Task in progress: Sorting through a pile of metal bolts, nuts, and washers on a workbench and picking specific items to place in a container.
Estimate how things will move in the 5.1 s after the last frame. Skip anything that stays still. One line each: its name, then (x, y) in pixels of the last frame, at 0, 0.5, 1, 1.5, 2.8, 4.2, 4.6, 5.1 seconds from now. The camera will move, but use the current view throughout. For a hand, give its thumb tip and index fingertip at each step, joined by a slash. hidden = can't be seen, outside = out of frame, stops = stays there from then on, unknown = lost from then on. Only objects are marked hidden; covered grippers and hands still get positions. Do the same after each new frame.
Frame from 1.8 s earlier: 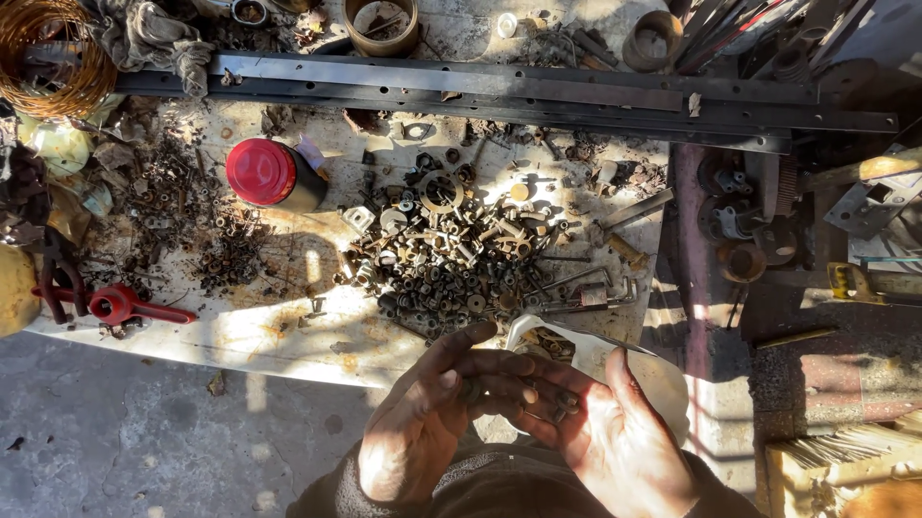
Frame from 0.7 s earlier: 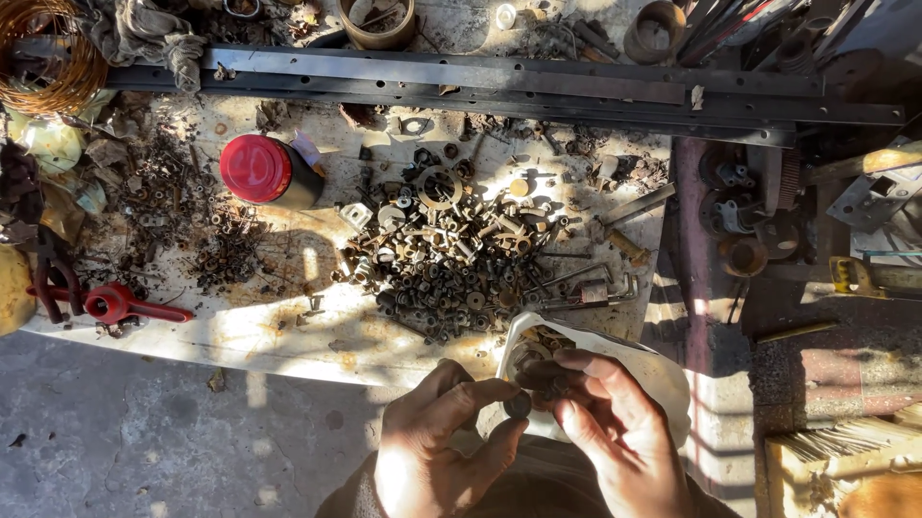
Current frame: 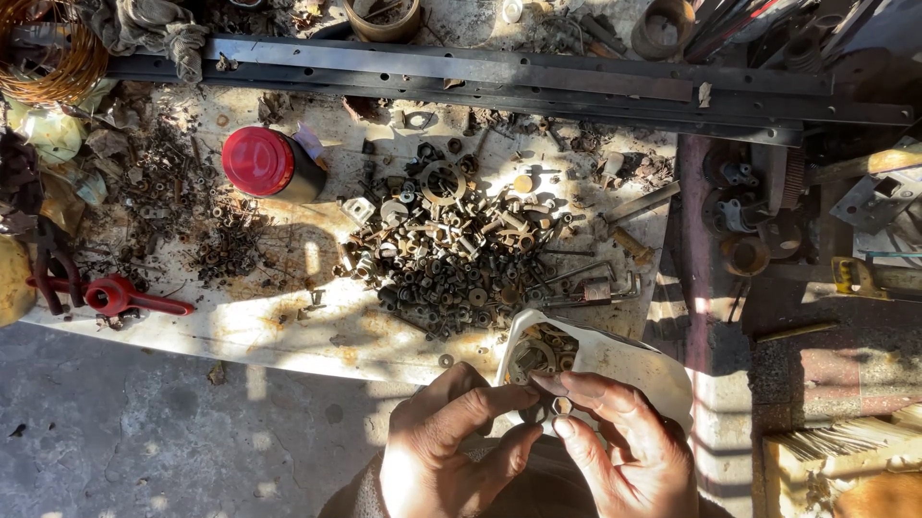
steel bolt with wide head: (532, 411) (509, 411) (523, 417) (524, 418) hidden hidden (425, 418) (455, 424)
small bunch of metal nuts: (562, 407) (567, 409) (559, 420) (562, 424) (565, 425) (564, 433) (617, 415) (661, 413)
left hand: (529, 435)/(529, 392) (514, 433)/(524, 392) (535, 436)/(548, 397) (534, 438)/(544, 404) (467, 437)/(482, 405) (495, 435)/(501, 414) (425, 392)/(432, 374) (453, 400)/(463, 400)
right hand: (566, 427)/(567, 382) (573, 430)/(576, 385) (575, 442)/(568, 397) (575, 445)/(585, 397) (587, 395)/(542, 403) (627, 380)/(524, 401) (645, 386)/(602, 411) (673, 366)/(656, 386)

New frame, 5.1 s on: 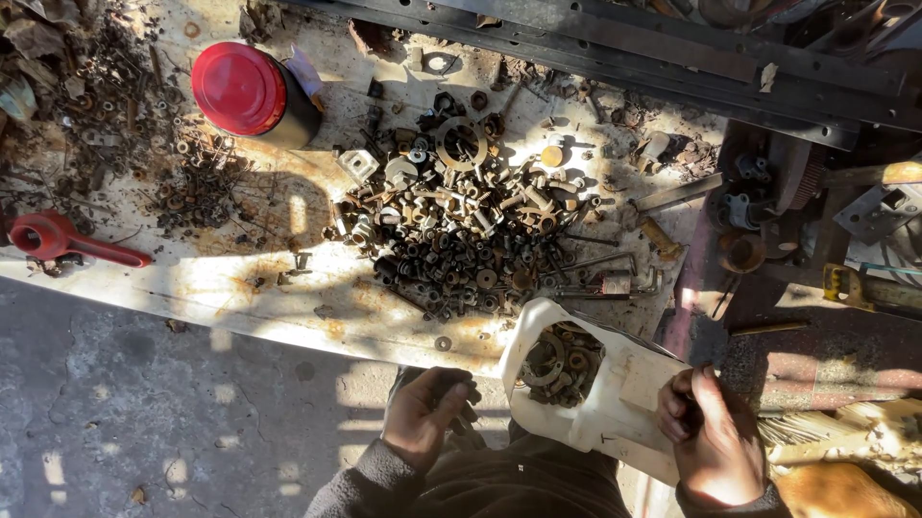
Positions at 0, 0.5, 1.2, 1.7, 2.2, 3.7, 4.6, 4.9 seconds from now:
steel bolt with wide head: (464, 411) (483, 412) (532, 402) (541, 400) (538, 390) hidden hidden hidden
left hand: (464, 387)/(471, 385) (476, 403)/(488, 393) (523, 400)/(532, 386) (531, 396)/(537, 383) (527, 388)/(534, 371) (408, 302)/(394, 279) (475, 285)/(471, 244) (492, 263)/(495, 220)
right hand: (708, 371)/(684, 388) (673, 383)/(663, 383) (656, 381)/(653, 379) (654, 382)/(652, 381) (653, 380)/(652, 378) (661, 385)/(658, 387) stops

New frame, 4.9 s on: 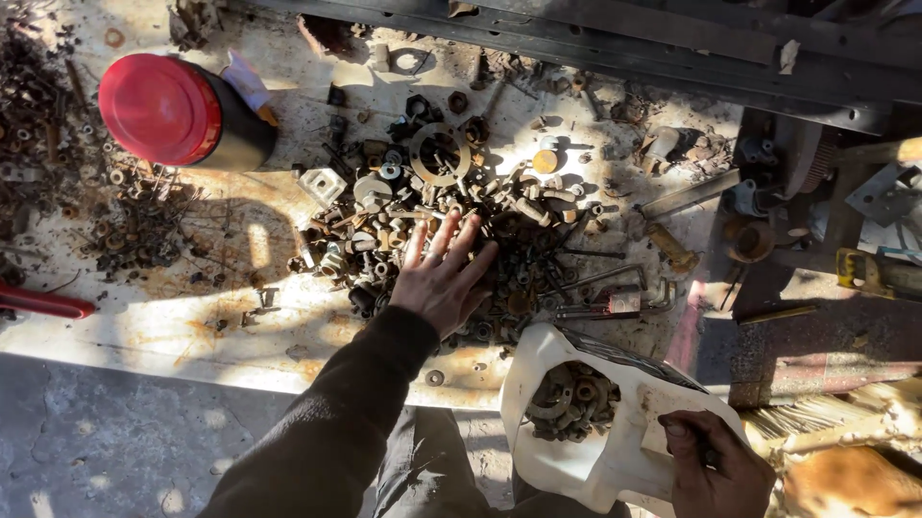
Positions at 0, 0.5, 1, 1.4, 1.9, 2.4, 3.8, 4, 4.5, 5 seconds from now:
small bunch of metal nuts: (707, 453) (696, 452) (698, 448) (694, 447) (692, 447) (679, 446) (706, 458) (709, 455) (693, 448) (694, 448)
left hand: (486, 287)/(486, 240) (474, 305)/(470, 256) (548, 281)/(542, 251) (528, 288)/(536, 240) (522, 278)/(512, 248) (526, 304)/(520, 319) (464, 299)/(468, 256) (470, 273)/(465, 240) (461, 270)/(456, 245) (437, 276)/(440, 279)
right hand: (674, 420)/(676, 416) (668, 422)/(669, 418) (671, 420)/(672, 412) (664, 419)/(666, 413) (662, 420)/(662, 414) (651, 419)/(650, 415) (673, 426)/(681, 420) (677, 421)/(683, 416) (664, 417)/(669, 413) (662, 416)/(665, 413)

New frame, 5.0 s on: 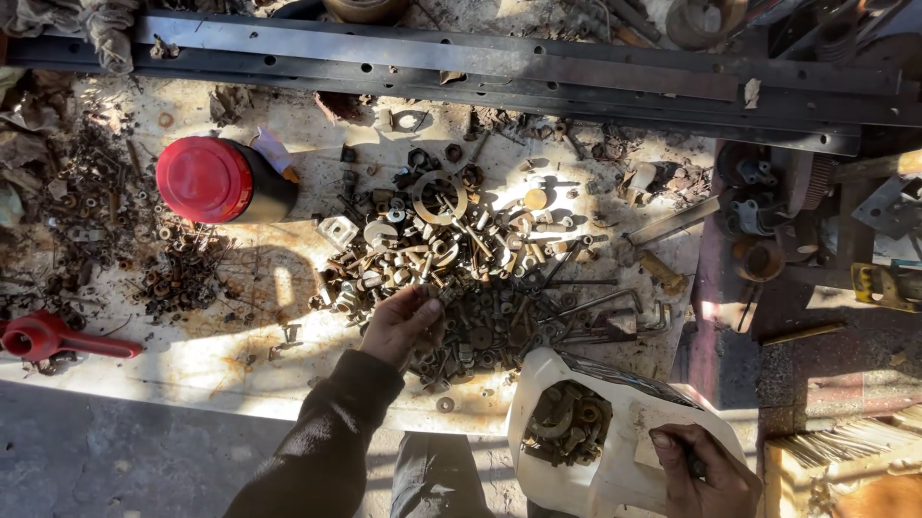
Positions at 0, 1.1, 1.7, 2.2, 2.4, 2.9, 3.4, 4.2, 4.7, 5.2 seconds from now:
small bunch of metal nuts: (696, 463) (701, 465) (706, 464) (699, 470) (698, 466) (705, 466) (714, 469) (717, 463) hidden hidden
left hand: (437, 303)/(440, 305) (410, 347)/(437, 310) (446, 340)/(442, 301) (471, 381)/(470, 363) (539, 505)/(568, 479) (384, 352)/(359, 327) (384, 352)/(379, 338) (429, 409)/(426, 383) (385, 376)/(390, 356) (402, 367)/(387, 340)
right hand: (662, 432)/(666, 429) (667, 435)/(674, 429) (670, 433)/(673, 429) (662, 437)/(670, 435) (665, 432)/(669, 429) (670, 433)/(671, 430) (680, 432)/(683, 434) (678, 429)/(681, 427) (691, 436)/(692, 433) (688, 430)/(690, 431)

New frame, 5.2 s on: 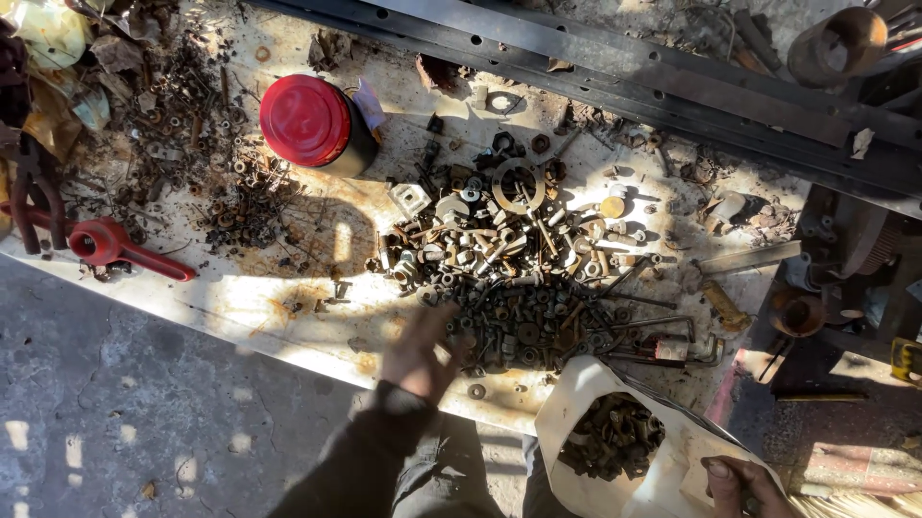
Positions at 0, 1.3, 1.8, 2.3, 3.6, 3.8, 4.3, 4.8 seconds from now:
shiny silver metal fitting: hidden (426, 339) (523, 393) (621, 449) stops
left hand: (467, 336)/(457, 306) (457, 340)/(455, 313) (632, 489)/(628, 470) (512, 269)/(479, 198) (524, 256)/(514, 227) (511, 256)/(513, 226) (621, 464)/(617, 438) (525, 313)/(513, 259)

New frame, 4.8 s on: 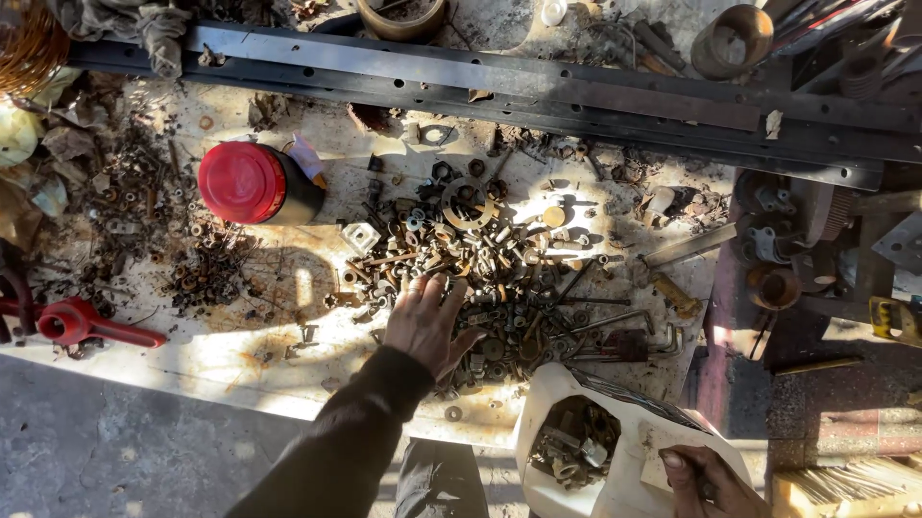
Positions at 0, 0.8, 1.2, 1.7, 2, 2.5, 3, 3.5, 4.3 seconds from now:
handful of bolts, nuts and washers: hidden hidden hidden hidden hidden hidden (418, 253) (370, 305) (424, 312)
left hand: (479, 330)/(459, 280) (484, 272)/(474, 259) (508, 313)/(516, 306) (601, 469)/(594, 446) (453, 339)/(435, 316) (449, 304)/(434, 276) (433, 257)/(415, 249) (350, 273)/(372, 282) (407, 286)/(441, 259)
right hand: (672, 451)/(672, 453) (670, 447)/(676, 444) (670, 446)/(683, 426) (678, 450)/(679, 450) (680, 449)/(680, 448) (695, 453)/(695, 451) (690, 444)/(691, 443) (681, 437)/(686, 438) (677, 437)/(679, 437)

